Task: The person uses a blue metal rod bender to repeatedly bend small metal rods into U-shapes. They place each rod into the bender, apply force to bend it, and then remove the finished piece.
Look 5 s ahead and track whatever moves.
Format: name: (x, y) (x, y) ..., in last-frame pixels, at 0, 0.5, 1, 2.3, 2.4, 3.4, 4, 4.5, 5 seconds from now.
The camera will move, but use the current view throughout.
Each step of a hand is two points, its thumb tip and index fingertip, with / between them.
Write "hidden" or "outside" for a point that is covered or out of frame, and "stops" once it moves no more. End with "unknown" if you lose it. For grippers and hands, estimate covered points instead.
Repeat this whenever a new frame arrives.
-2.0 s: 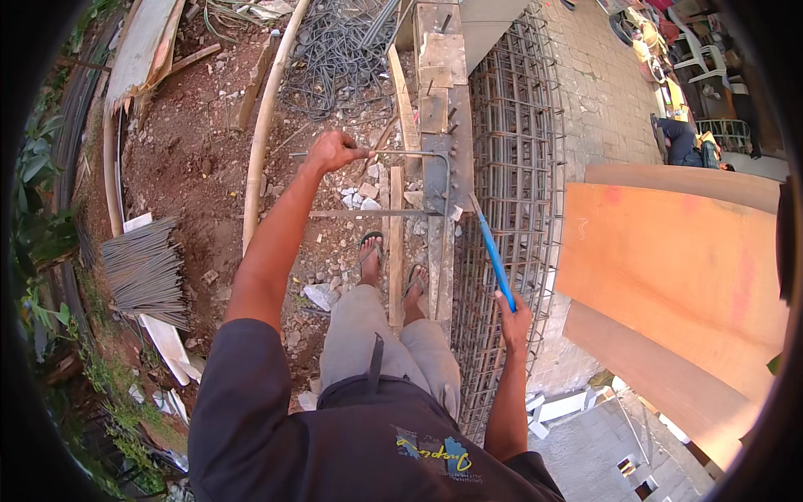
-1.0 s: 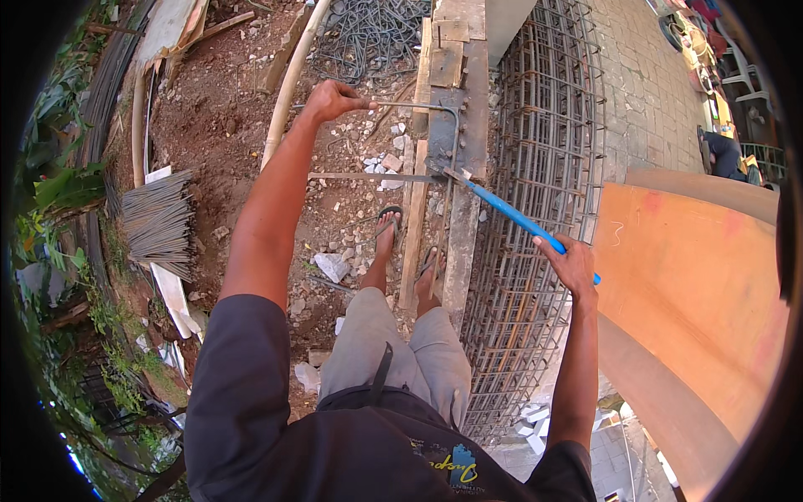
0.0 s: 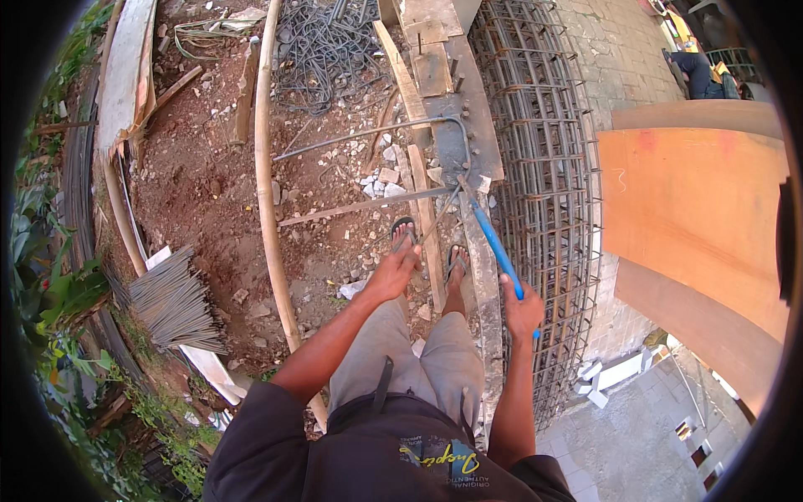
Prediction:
blue-handled rod bender: (496, 245) (489, 242) (475, 247) (438, 255) (434, 255) (539, 281) (517, 275) (511, 277) (519, 244)
bent steel rod: (439, 119) (436, 119) (438, 119) (433, 121) (436, 121) (424, 57) (451, 32) (424, 58) (441, 66)
left hand: (421, 252)/(423, 267) (405, 243)/(403, 269) (434, 229)/(398, 179) (417, 163)/(420, 127) (416, 164)/(422, 127) (412, 105)/(428, 104) (433, 106)/(454, 106) (409, 84)/(423, 98) (417, 58)/(406, 74)
right hand: (501, 274)/(511, 297) (499, 279)/(504, 297) (488, 285)/(485, 304) (405, 290)/(392, 308) (404, 289)/(391, 307) (504, 308)/(504, 327) (490, 311)/(488, 326) (490, 308)/(487, 321) (542, 288)/(550, 302)

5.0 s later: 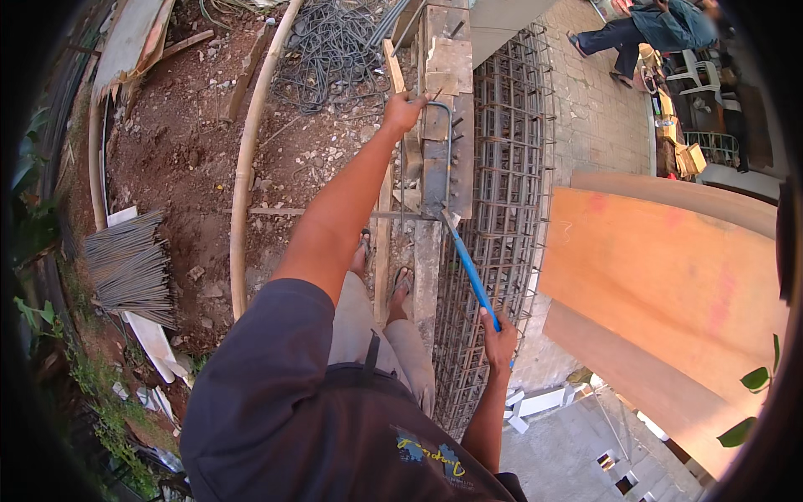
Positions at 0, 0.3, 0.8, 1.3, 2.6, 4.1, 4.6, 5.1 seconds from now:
blue-handled rod bender: (472, 274) (496, 256) (495, 242) (494, 248) (497, 249) (441, 273) (420, 266) (386, 263)
bent steel rod: (447, 113) (451, 115) (447, 114) (450, 120) (447, 120) (440, 125) (447, 130) (448, 136)
left hand: (429, 99)/(414, 109) (431, 95)/(414, 107) (428, 90)/(414, 103) (431, 92)/(420, 105) (427, 98)/(409, 109) (425, 91)/(412, 97) stops
right hand: (485, 312)/(490, 325) (515, 283)/(523, 293) (516, 262)/(528, 267) (509, 266)/(522, 276) (513, 266)/(526, 273) (444, 323)/(447, 330) (404, 319)/(412, 333) (347, 300)/(354, 318)

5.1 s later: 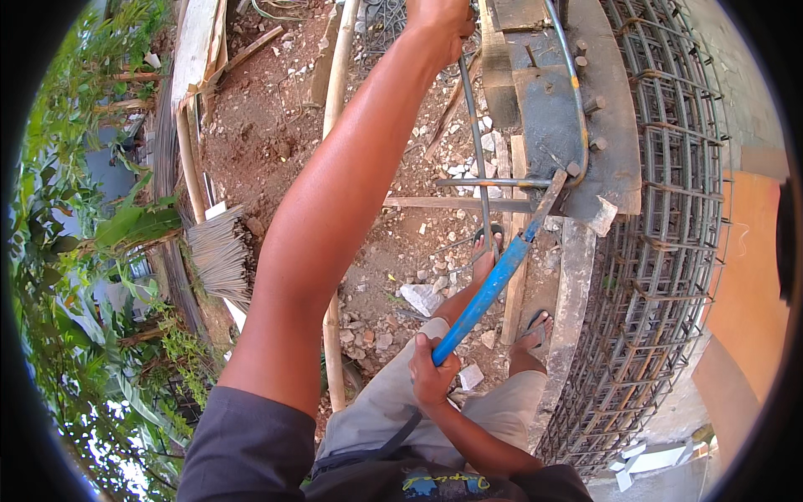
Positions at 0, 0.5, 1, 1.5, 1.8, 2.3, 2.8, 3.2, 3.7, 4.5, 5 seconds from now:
blue-handled rod bender: (494, 284) (513, 281) (486, 279) (529, 305) (609, 376) (602, 385) (626, 347) (674, 283) (666, 273) (562, 337) (514, 306)
bent steel rod: (563, 44) (546, 21) (554, 33) (533, 14) (437, 23) (492, 95) (484, 87) (487, 87) (487, 81) (495, 85) (478, 71)
left hand: outside outside outside outside (327, 67)/(381, 59) (397, 161)/(420, 144) (431, 93)/(423, 105) (425, 96)/(407, 107) (429, 89)/(410, 101) (426, 95)/(407, 109) (413, 84)/(399, 102)
right hand: (422, 337)/(427, 363) (458, 353)/(462, 378) (425, 327)/(424, 347) (484, 377)/(486, 395) (543, 427)/(537, 440) (535, 427)/(532, 444) (613, 429)/(616, 438) (699, 345)/(702, 354) (696, 334)/(703, 338) (549, 408)/(546, 434) (463, 391)/(470, 412)

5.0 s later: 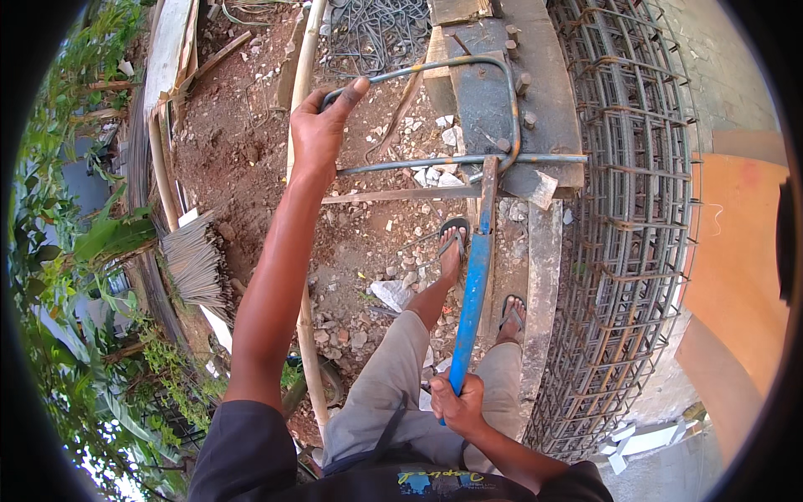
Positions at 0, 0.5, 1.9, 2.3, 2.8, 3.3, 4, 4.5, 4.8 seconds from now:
blue-handled rod bender: (474, 291) (430, 267) (546, 361) (543, 368) (523, 360) (538, 368) (599, 347) (613, 272) (626, 258)
bent steel rod: (427, 67) (437, 85) (384, 82) outside (493, 27) (523, 38) (514, 49) (513, 43) (512, 39)
left hand: (364, 82)/(352, 100) (371, 100)/(364, 112) (384, 3)/(384, 1) (377, 23)/(392, 17) (419, 14)/(431, 7) outside/(445, 4) outside/(449, 9) outside/(452, 8) outside/(443, 3)
right hand: (429, 378)/(440, 398) (369, 314)/(372, 338) (496, 402)/(493, 418) (495, 410)/(491, 426) (481, 412)/(484, 429) (497, 444)/(504, 450) (566, 438)/(566, 433) (644, 334)/(649, 358) (662, 316)/(672, 318)

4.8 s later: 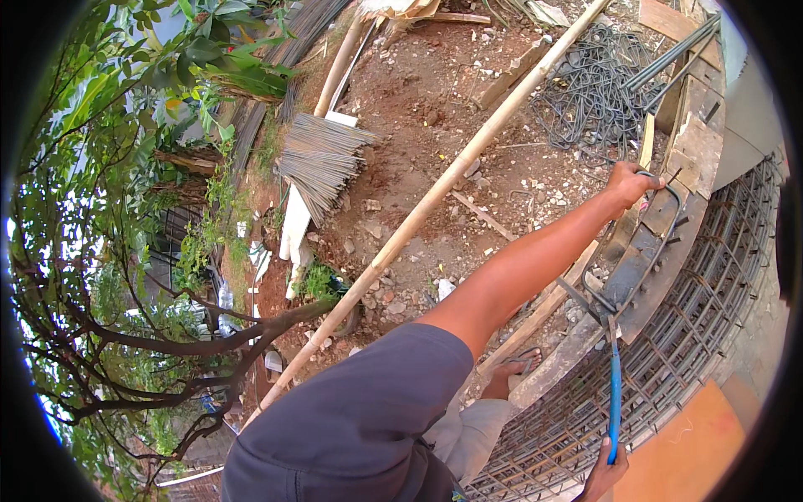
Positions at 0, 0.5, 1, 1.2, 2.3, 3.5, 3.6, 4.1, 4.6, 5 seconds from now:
blue-handled rod bender: (616, 394) (616, 396) (621, 388) (626, 397) (588, 384) (564, 353) (564, 354) (555, 353) (536, 330) (515, 304)
bent steel rod: (664, 241) (664, 246) (656, 240) (657, 247) (648, 243) (651, 241) (649, 244) (641, 229) (640, 222) (644, 247)
left hand: (662, 184)/(653, 183) (663, 184)/(652, 181) (663, 182)/(645, 177) (666, 182)/(648, 174) (657, 175)/(636, 160) (658, 167)/(647, 168) (661, 169)/(649, 168) (658, 163)/(645, 161) stops
right hand: (607, 439)/(610, 447) (607, 441)/(612, 442) (625, 442)/(627, 459) (628, 443)/(630, 457) (572, 422)/(566, 446) (530, 393)/(527, 404) (532, 393)/(529, 402) (526, 398)/(520, 407) (485, 371)/(480, 385) (462, 312)/(452, 331)

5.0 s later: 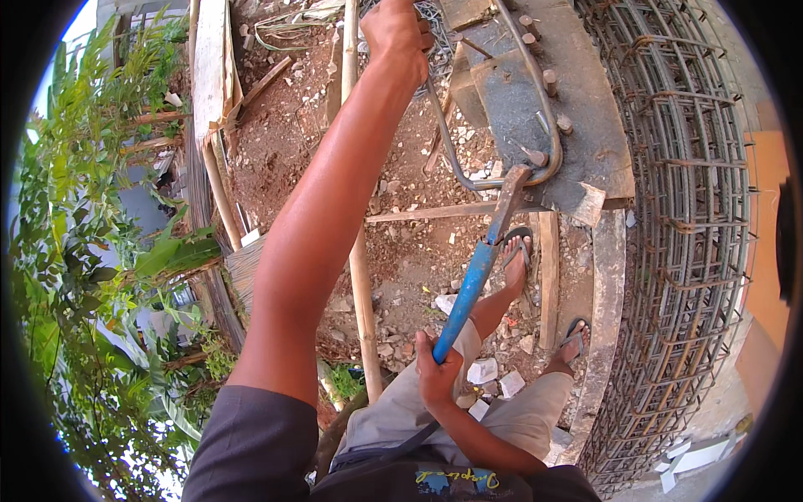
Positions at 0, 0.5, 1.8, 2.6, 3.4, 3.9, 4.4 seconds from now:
blue-handled rod bender: (476, 276) (588, 334) (559, 415) (580, 391) (648, 411) (633, 385) (634, 377)
bent steel rod: (532, 69) (511, 6) hidden hidden hidden hidden hidden
straight steel rod: hidden hidden hidden (523, 16) (570, 142) (563, 103) (558, 104)
left hand: outside outside outside (596, 432)/(569, 385) (601, 341)/(597, 340) (594, 341)/(590, 340) (591, 346)/(584, 343)
right hand: (422, 333)/(428, 360) (545, 390)/(545, 405) (518, 462)/(525, 472) (555, 430)/(575, 436) (633, 441)/(640, 444) (623, 437)/(635, 435) (625, 426)/(633, 429)

